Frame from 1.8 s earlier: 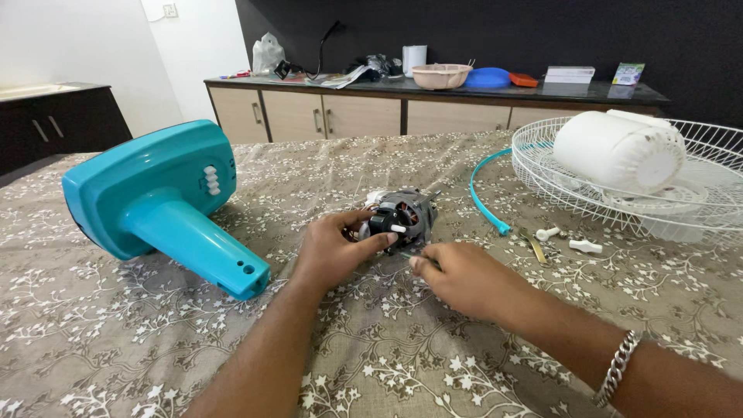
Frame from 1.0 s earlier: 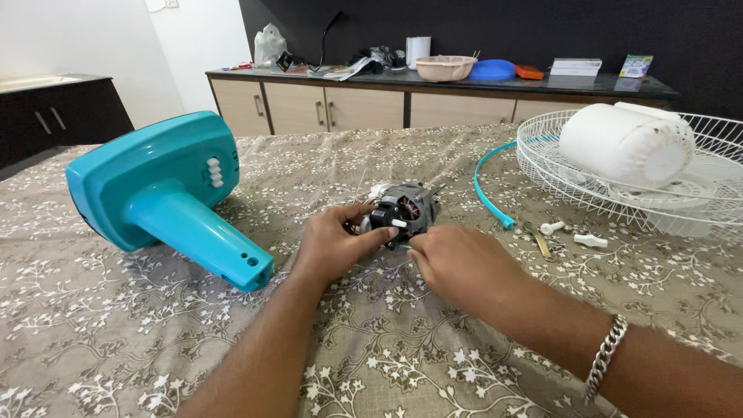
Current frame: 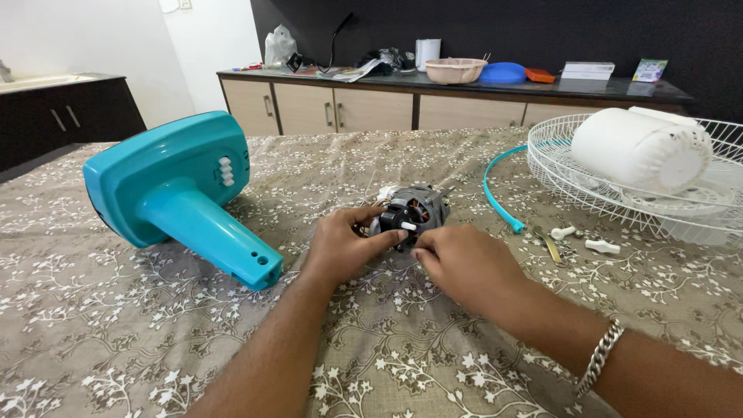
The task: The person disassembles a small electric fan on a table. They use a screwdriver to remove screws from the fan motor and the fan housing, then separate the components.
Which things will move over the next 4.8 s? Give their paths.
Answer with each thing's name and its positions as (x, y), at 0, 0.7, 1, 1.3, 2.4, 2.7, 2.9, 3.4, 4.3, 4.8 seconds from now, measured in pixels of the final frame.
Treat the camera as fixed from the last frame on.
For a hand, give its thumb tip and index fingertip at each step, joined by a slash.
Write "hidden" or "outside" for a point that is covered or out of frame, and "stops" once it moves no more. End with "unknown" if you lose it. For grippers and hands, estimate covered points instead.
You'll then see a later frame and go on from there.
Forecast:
green screwdriver: (440, 262) (436, 258) (434, 256) (436, 253) (442, 283) (441, 282) (443, 285) (443, 290) stops
left hand: (401, 239)/(381, 211) (399, 239)/(380, 213) (393, 233)/(384, 214) (389, 263)/(389, 193) (422, 238)/(399, 183) (424, 237)/(402, 186) (417, 235)/(402, 186) (417, 239)/(406, 188) stops
right hand: (420, 256)/(424, 256) (416, 256)/(416, 250) (418, 260)/(424, 247) (433, 258)/(434, 259) (431, 235)/(420, 244) (439, 226)/(431, 239) (447, 209)/(435, 242) (444, 215)/(439, 249) (438, 217)/(436, 251) (439, 218)/(437, 253)

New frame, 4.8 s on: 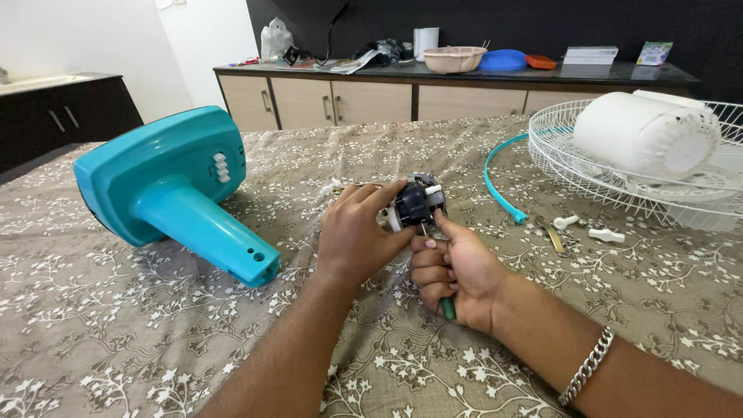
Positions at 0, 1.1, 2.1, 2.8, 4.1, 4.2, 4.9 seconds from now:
fan motor with wires and white bracket: (416, 203) (417, 202) (419, 200) (411, 214) stops
green screwdriver: (441, 286) (439, 284) (439, 283) (511, 201) hidden hidden (546, 234)
left hand: (412, 234)/(400, 182) (417, 231)/(405, 182) (418, 229)/(407, 180) (392, 257)/(401, 205) (384, 263)/(381, 225) (384, 264)/(379, 228) (384, 264)/(385, 219)
right hand: (436, 209)/(435, 244) (439, 212)/(434, 242) (440, 208)/(436, 241) (488, 210)/(507, 182) (421, 224)/(430, 238) (415, 228)/(431, 234) (430, 215)/(436, 247)

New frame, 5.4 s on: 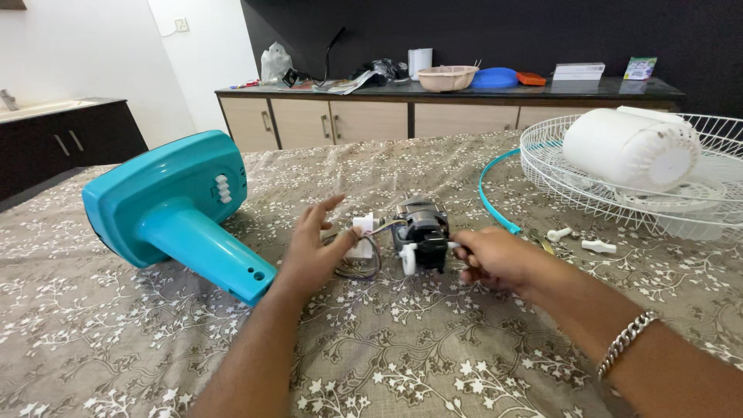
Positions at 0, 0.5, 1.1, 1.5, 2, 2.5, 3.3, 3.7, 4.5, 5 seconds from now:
fan motor with wires and white bracket: (420, 233) (420, 236) (412, 237) (408, 238) (411, 235) (414, 234) (409, 233) (397, 227) (292, 174) (301, 193)
left hand: (359, 232)/(343, 197) (362, 237)/(361, 225) (348, 224)/(344, 223) (344, 275)/(313, 255) (367, 242)/(314, 174) (396, 277)/(380, 206) (375, 247)/(377, 221) (363, 225)/(349, 194) (261, 208)/(258, 200) (196, 131)/(168, 104)
right hand: (458, 236)/(464, 258) (431, 242)/(460, 222) (450, 238)/(463, 241) (405, 270)/(431, 204) (411, 261)/(442, 224) (420, 255)/(445, 228) (421, 250)/(446, 229) (418, 251)/(443, 230) (365, 249)/(396, 242) (408, 272)/(427, 280)

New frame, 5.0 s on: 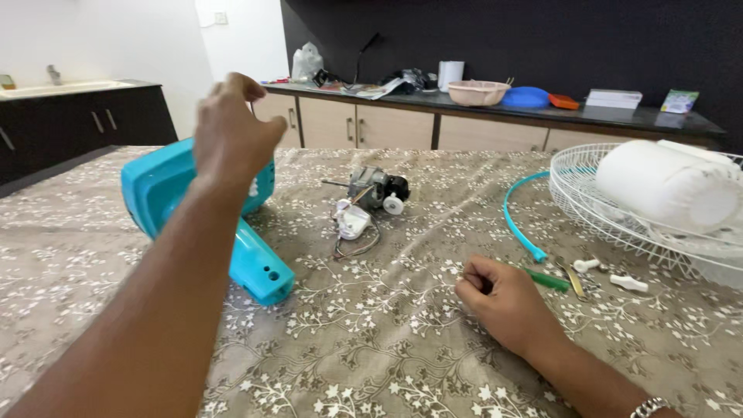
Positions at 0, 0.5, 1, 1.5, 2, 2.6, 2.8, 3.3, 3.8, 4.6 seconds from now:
fan motor with wires and white bracket: (376, 190) (376, 190) (362, 183) (354, 179) (349, 176) (340, 176) (332, 174) (361, 195) stops
green screwdriver: (546, 280) (546, 280) (546, 280) (546, 280) hidden hidden hidden hidden (549, 271) (523, 232)
teal fan base with black underside: (186, 203) (231, 207) (326, 181) (429, 168) (451, 172) (445, 175) (436, 180) (440, 206) (456, 222) (466, 178)
left hand: (276, 125)/(255, 98) (206, 202)/(170, 169) (299, 177)/(257, 187) (356, 154)/(350, 162) (368, 202)/(327, 183) (348, 194)/(336, 183) (337, 195)/(322, 187) (345, 155)/(336, 169) (407, 235)/(399, 233) (434, 211)/(432, 212)
right hand: (461, 285)/(480, 296) (401, 308)/(406, 301) (349, 291)/(372, 196) (462, 198)/(487, 164) (491, 200)/(505, 178) (492, 201)/(500, 186) (488, 197)/(491, 188) (484, 219)/(496, 204) (547, 285)/(550, 277) (494, 225)/(491, 228)

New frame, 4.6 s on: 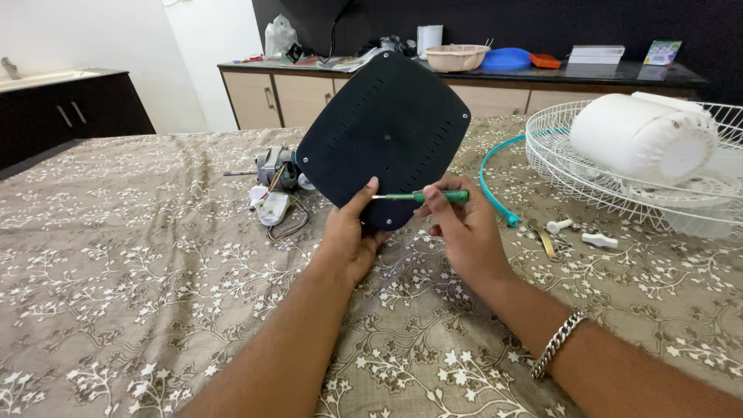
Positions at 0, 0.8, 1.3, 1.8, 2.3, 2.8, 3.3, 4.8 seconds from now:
green screwdriver: (425, 196) (431, 211) (426, 205) (424, 212) (416, 213) (412, 212) stops
right hand: (431, 190)/(430, 194) (421, 210)/(428, 196) (422, 204)/(434, 195) (416, 211)/(427, 207) (405, 213)/(412, 200) (404, 228)/(392, 203) (416, 215)/(409, 199) (408, 219)/(405, 196)

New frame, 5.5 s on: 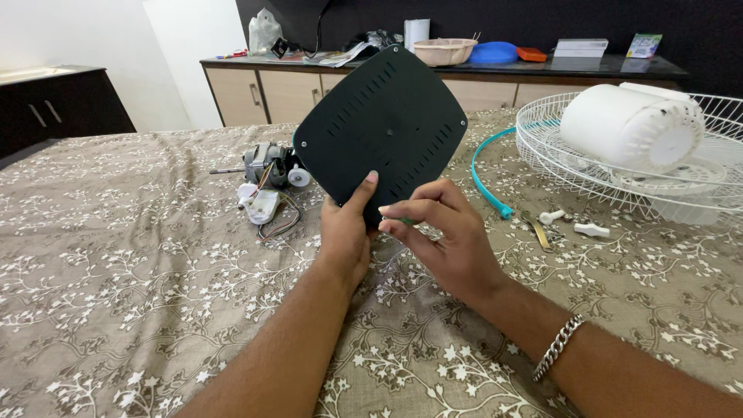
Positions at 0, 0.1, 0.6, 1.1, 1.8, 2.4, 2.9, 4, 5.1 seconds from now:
green screwdriver: (407, 217) (404, 207) (404, 208) (409, 211) (431, 214) (424, 222) (421, 223) (400, 236) (399, 252)
teal fan base with black underside: (382, 134) (382, 133) (379, 134) (382, 134) (392, 135) (403, 140) (415, 147) (342, 108) (387, 111)
left hand: (369, 175)/(363, 174) (370, 175)/(363, 175) (367, 174)/(360, 174) (370, 176)/(363, 174) (388, 187)/(367, 173) (399, 193)/(373, 174) (403, 196)/(378, 178) (350, 172)/(337, 162) (381, 185)/(370, 174)
right hand: (389, 232)/(384, 207) (394, 220)/(395, 196) (406, 219)/(398, 199) (408, 223)/(405, 208) (396, 223)/(409, 218) (404, 229)/(409, 226) (403, 237)/(412, 230) (406, 223)/(386, 231) (397, 224)/(383, 240)

